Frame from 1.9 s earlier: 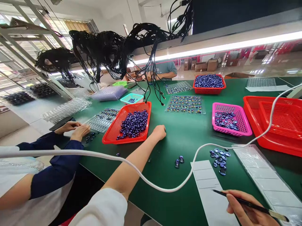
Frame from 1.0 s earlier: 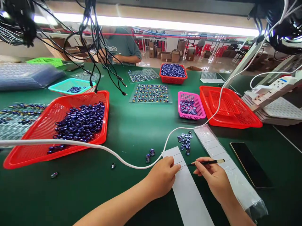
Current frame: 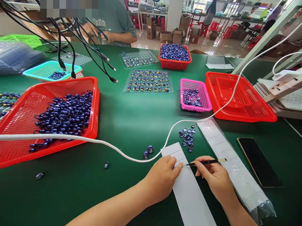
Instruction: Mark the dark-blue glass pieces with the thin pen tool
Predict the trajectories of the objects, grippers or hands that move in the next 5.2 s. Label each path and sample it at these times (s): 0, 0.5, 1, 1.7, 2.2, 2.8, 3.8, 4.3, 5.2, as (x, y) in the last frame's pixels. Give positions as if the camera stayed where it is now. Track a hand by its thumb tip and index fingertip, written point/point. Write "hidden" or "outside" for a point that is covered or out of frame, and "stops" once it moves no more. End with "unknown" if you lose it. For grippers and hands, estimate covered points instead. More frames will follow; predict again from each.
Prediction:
black pen-like tweezers with pale end: (206, 162) (209, 162) (206, 163) (207, 162) (205, 162) (215, 172) (211, 171) (207, 173) (206, 173)
left hand: (172, 172)/(182, 164) (173, 171)/(182, 164) (172, 171)/(182, 168) (172, 171)/(182, 168) (172, 171)/(182, 167) (171, 171)/(181, 167) (179, 172)/(178, 157) stops
right hand: (196, 162)/(195, 162) (199, 161)/(198, 161) (197, 161)/(196, 161) (198, 161)/(197, 161) (196, 162)/(196, 162) (202, 169)/(199, 167) (198, 168)/(197, 166) (193, 170)/(192, 168) (193, 170)/(191, 168)

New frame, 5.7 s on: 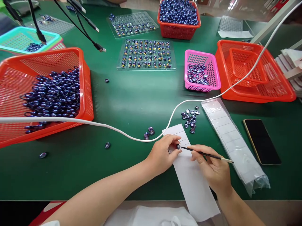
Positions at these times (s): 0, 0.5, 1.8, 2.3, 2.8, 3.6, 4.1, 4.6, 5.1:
black pen-like tweezers with pale end: (207, 154) (205, 153) (211, 150) (210, 152) (210, 154) (220, 150) (208, 143) stops
left hand: (179, 150)/(181, 140) (178, 150)/(181, 139) (129, 141)/(133, 140) (96, 139)/(105, 131) (121, 84)/(116, 78) (162, 134)/(168, 136) (169, 151)/(180, 148) (171, 153)/(181, 148) (172, 154)/(181, 148)
right hand: (195, 153)/(191, 148) (193, 152)/(190, 149) (198, 149)/(198, 145) unknown

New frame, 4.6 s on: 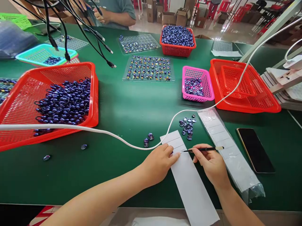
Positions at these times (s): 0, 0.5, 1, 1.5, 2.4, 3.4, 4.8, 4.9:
black pen-like tweezers with pale end: (203, 149) (203, 149) (211, 149) (210, 154) (206, 158) (204, 159) (201, 163) (202, 163)
left hand: (169, 159)/(179, 154) (170, 160)/(179, 154) (169, 156)/(178, 150) (178, 154)/(178, 152) (174, 156)/(177, 146) (175, 156)/(178, 150) stops
right hand: (194, 149)/(194, 149) (193, 149)/(193, 149) (200, 147)/(199, 148) (200, 152)/(198, 150) (193, 155)/(190, 152) (191, 157)/(189, 152) (190, 162)/(187, 157) (191, 161)/(188, 157)

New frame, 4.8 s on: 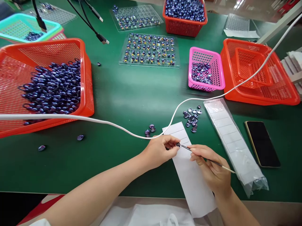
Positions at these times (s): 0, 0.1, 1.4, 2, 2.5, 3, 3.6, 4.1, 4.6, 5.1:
black pen-like tweezers with pale end: (208, 159) (209, 158) (210, 153) (215, 157) (216, 158) (218, 160) (215, 150) (207, 144) (206, 144) (209, 144)
dark-blue oval glass piece: (178, 144) (178, 145) (177, 144) hidden hidden hidden (66, 152) stops
dark-blue oval glass piece: (99, 64) (99, 64) (99, 64) (99, 64) hidden hidden (163, 142) hidden hidden hidden
left hand: (178, 149)/(180, 143) (178, 149)/(180, 143) (178, 149)/(180, 144) (99, 140)/(113, 134) (125, 72)/(119, 65) (120, 70)/(115, 66) (160, 143)/(165, 139) (171, 152)/(179, 146) stops
right hand: (195, 156)/(193, 152) (196, 156)/(194, 152) (197, 151)/(194, 146) (199, 156)/(198, 147) unknown

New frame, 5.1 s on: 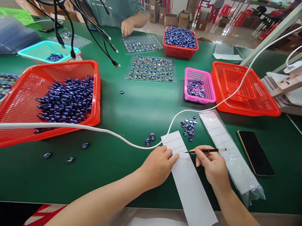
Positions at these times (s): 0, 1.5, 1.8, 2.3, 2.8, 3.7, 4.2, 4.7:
black pen-like tweezers with pale end: (205, 151) (216, 158) (216, 158) (213, 161) (209, 163) (207, 164) (206, 167) (205, 164)
left hand: (171, 160)/(178, 155) (184, 156)/(182, 153) (181, 155)/(179, 151) (178, 157)/(181, 152) stops
right hand: (197, 149)/(196, 149) (202, 155)/(201, 152) (203, 155)/(202, 153) (198, 158)/(197, 154) (195, 160)/(193, 155) (194, 161)/(192, 156) (193, 164)/(192, 158) (193, 160)/(191, 157)

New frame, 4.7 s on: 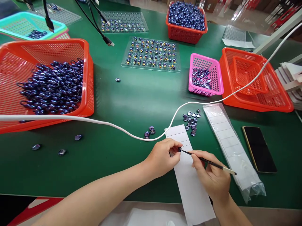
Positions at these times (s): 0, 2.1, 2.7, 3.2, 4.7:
black pen-like tweezers with pale end: (209, 162) (221, 163) (222, 164) (207, 147) (207, 148)
dark-blue oval glass piece: (179, 149) hidden (79, 131) stops
left hand: (178, 153)/(183, 148) (124, 84)/(120, 79) (153, 127)/(158, 127) (166, 151)/(179, 147) (167, 153)/(178, 148)
right hand: (195, 157)/(193, 154) (207, 159)/(200, 154) (207, 161)/(203, 156) (196, 146)/(195, 146) (197, 146)/(196, 146)

